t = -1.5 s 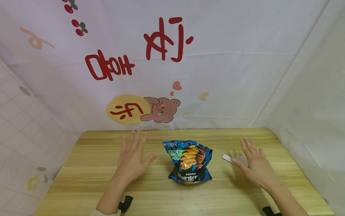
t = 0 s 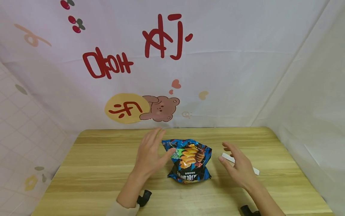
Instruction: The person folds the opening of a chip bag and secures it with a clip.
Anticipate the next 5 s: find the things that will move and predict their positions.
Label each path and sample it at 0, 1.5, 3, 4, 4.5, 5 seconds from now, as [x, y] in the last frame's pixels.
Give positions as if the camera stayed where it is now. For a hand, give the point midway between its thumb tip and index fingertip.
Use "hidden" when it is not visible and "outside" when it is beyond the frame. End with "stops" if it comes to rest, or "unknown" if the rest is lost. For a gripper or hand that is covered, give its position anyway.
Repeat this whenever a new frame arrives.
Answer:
left hand: [171, 139] [189, 141] [191, 140] [190, 143] [188, 144] [186, 145]
right hand: [222, 150] [211, 151] [210, 152] [211, 154] [210, 156] [208, 158]

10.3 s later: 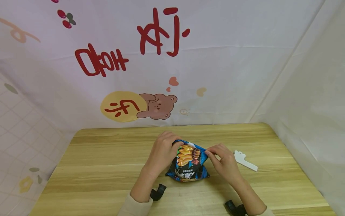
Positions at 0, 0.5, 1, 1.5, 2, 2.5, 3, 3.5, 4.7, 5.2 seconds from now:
white bag clip: [240, 160] [240, 160] [240, 160] [240, 160] [240, 160] [237, 159] [238, 160] [238, 160] [233, 157] [229, 160]
right hand: [207, 154] [207, 154] [215, 152] [229, 151] [232, 154] [237, 157] [238, 158] [239, 162] [236, 158] [232, 161]

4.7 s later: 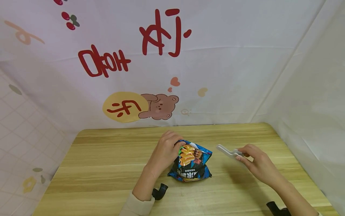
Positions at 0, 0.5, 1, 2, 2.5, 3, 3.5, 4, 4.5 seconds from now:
white bag clip: [235, 156] [231, 159] [226, 159] [217, 158] [212, 157] [208, 153] [204, 150] [203, 150] [201, 149]
right hand: [237, 157] [234, 160] [230, 160] [221, 159] [217, 157] [213, 154] [209, 151] stops

